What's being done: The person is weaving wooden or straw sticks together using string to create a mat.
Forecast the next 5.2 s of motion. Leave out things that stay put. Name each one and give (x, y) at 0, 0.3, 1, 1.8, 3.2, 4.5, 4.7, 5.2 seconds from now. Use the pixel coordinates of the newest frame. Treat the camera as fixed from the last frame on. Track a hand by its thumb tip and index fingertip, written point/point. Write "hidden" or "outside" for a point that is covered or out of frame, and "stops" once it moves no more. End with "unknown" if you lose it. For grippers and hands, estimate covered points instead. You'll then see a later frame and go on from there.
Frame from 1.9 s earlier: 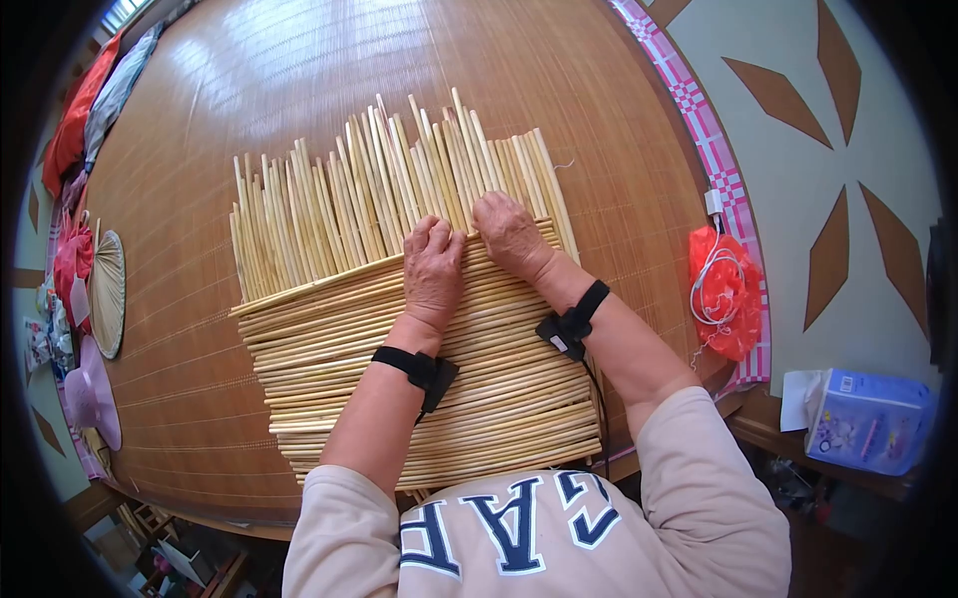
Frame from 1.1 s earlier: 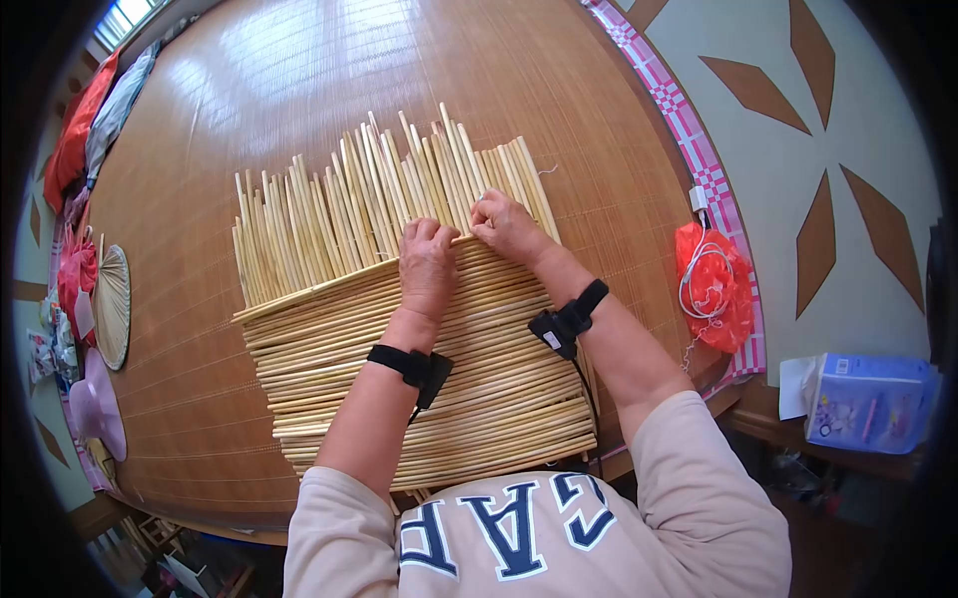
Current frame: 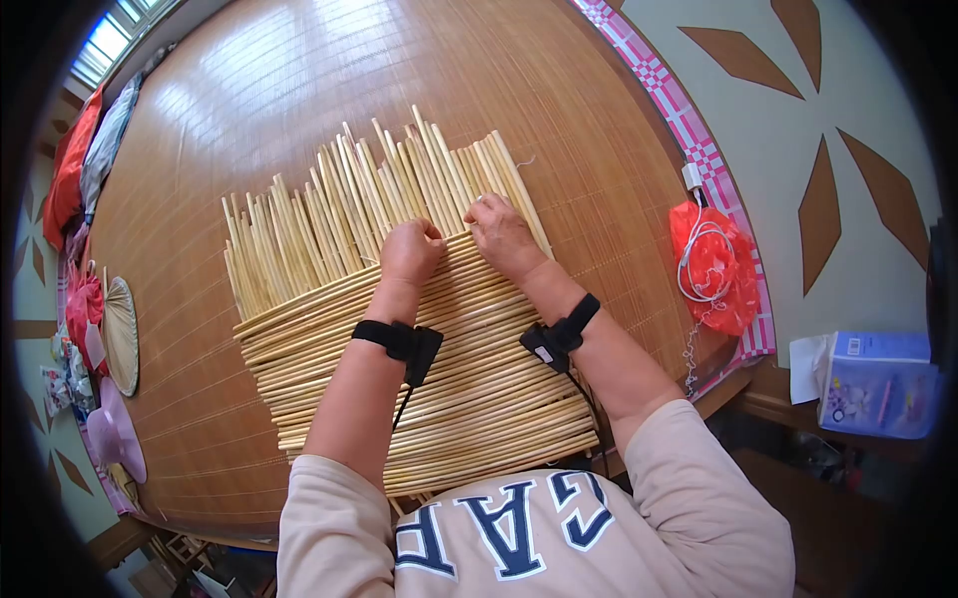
left hand: (437, 234)/(433, 234) (446, 244)/(436, 240) (441, 245)/(437, 245) (433, 259)/(428, 240) (452, 297)/(451, 266) (450, 297)/(449, 269) stops
right hand: (475, 220)/(470, 217) (456, 225)/(456, 221) (443, 240)/(445, 234) (444, 231)/(445, 227) (463, 239)/(469, 227) (456, 239)/(459, 225) (454, 234)/(458, 221) (400, 247)/(403, 243)

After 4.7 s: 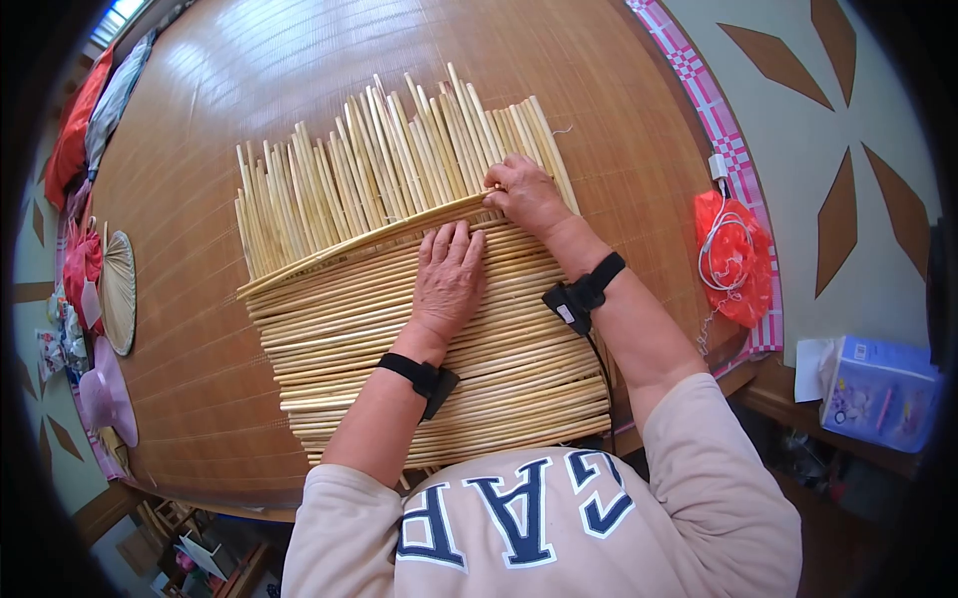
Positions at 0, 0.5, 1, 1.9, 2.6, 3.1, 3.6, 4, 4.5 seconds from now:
long straw stick: (401, 223) (385, 225) (377, 227) (377, 225) (384, 220) stops
mat of parallel straw sticks: (437, 326) (437, 326) (437, 326) (435, 327) (435, 315) (427, 317) (427, 317) (430, 311) (433, 306)
left hand: (477, 259)/(479, 226) (476, 262)/(476, 233) (475, 261)/(472, 233) (478, 263)/(474, 229) (476, 259)/(474, 229) (447, 308)/(426, 268) (440, 308)/(424, 269) (448, 341)/(427, 296) (454, 348)/(430, 302)
right hand: (486, 194)/(492, 180) (431, 202)/(434, 197) (404, 233)/(406, 218) (336, 299)/(330, 244) (500, 231)/(487, 206) (450, 268)/(444, 246) (427, 274)/(414, 247) (438, 298)/(421, 273) (430, 288)/(417, 253)

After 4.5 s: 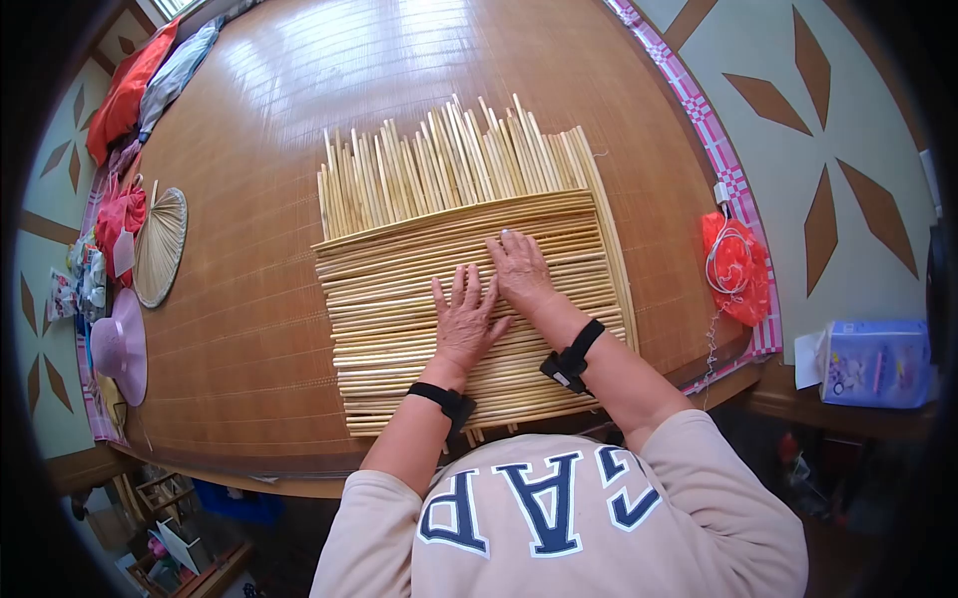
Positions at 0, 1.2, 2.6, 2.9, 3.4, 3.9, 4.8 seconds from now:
left hand: (509, 316)/(496, 272) (491, 268)/(470, 241) (490, 270)/(481, 247) (491, 270)/(484, 256) (493, 273)/(493, 264) stops
right hand: (494, 264)/(488, 233) (496, 232)/(504, 195) (537, 281)/(543, 254) (530, 276)/(540, 249) (538, 269)/(542, 246) (539, 292)/(543, 267) (541, 303)/(547, 271)

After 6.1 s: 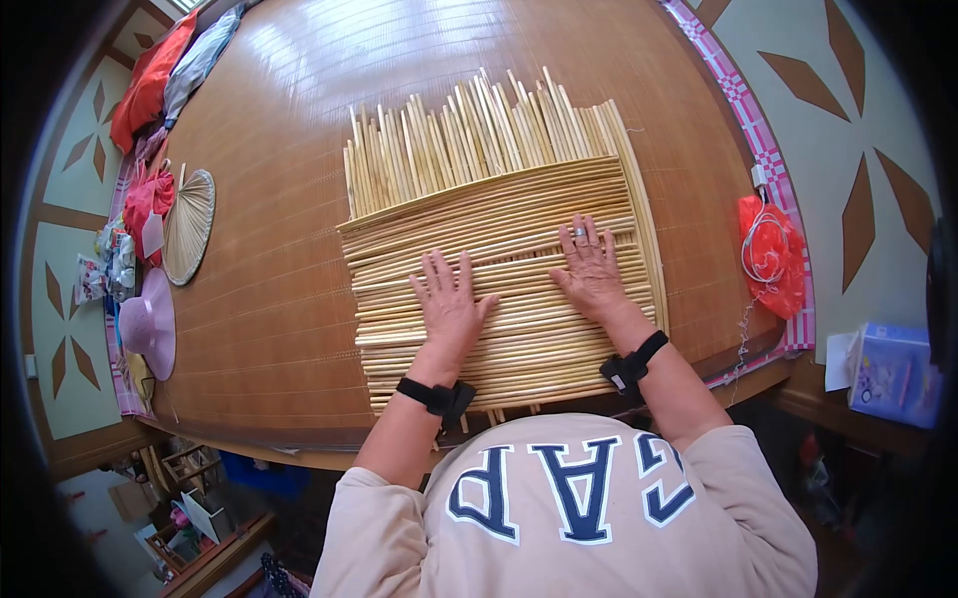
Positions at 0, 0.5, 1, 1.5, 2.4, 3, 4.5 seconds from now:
mat of parallel straw sticks: (495, 286) (502, 287) (509, 286) stops
left hand: (500, 292)/(488, 249) (481, 302)/(449, 260) (548, 343)/(541, 303) (548, 343)/(542, 306) (587, 300)/(579, 266) stops
right hand: (550, 267)/(560, 222) (566, 273)/(562, 249) (541, 298)/(535, 272) (542, 293)/(536, 263) (602, 271)/(598, 262) (597, 242)/(598, 229) (593, 246)/(592, 214)

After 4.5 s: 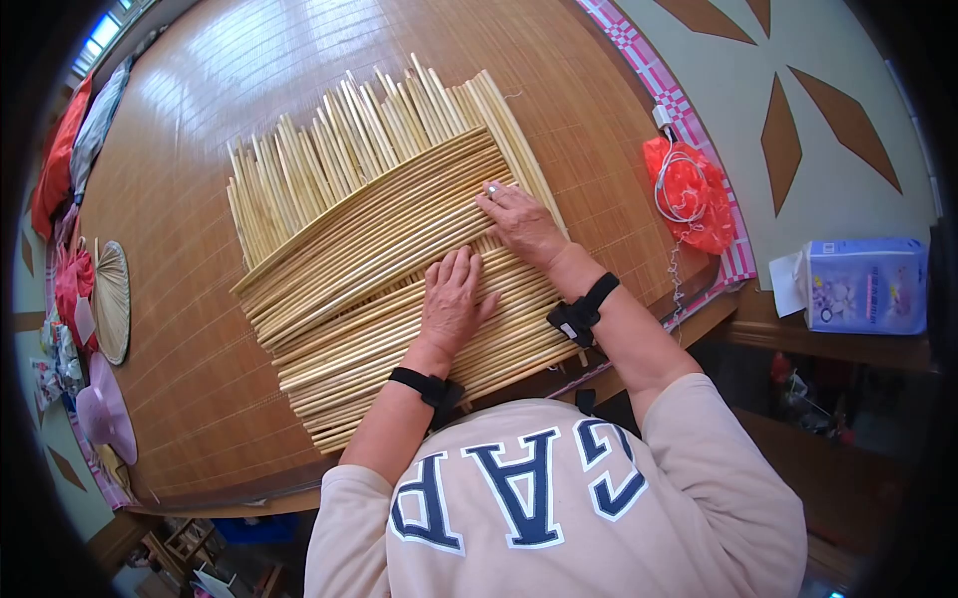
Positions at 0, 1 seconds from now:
right hand: (488, 227)/(479, 194) (522, 256)/(520, 238)

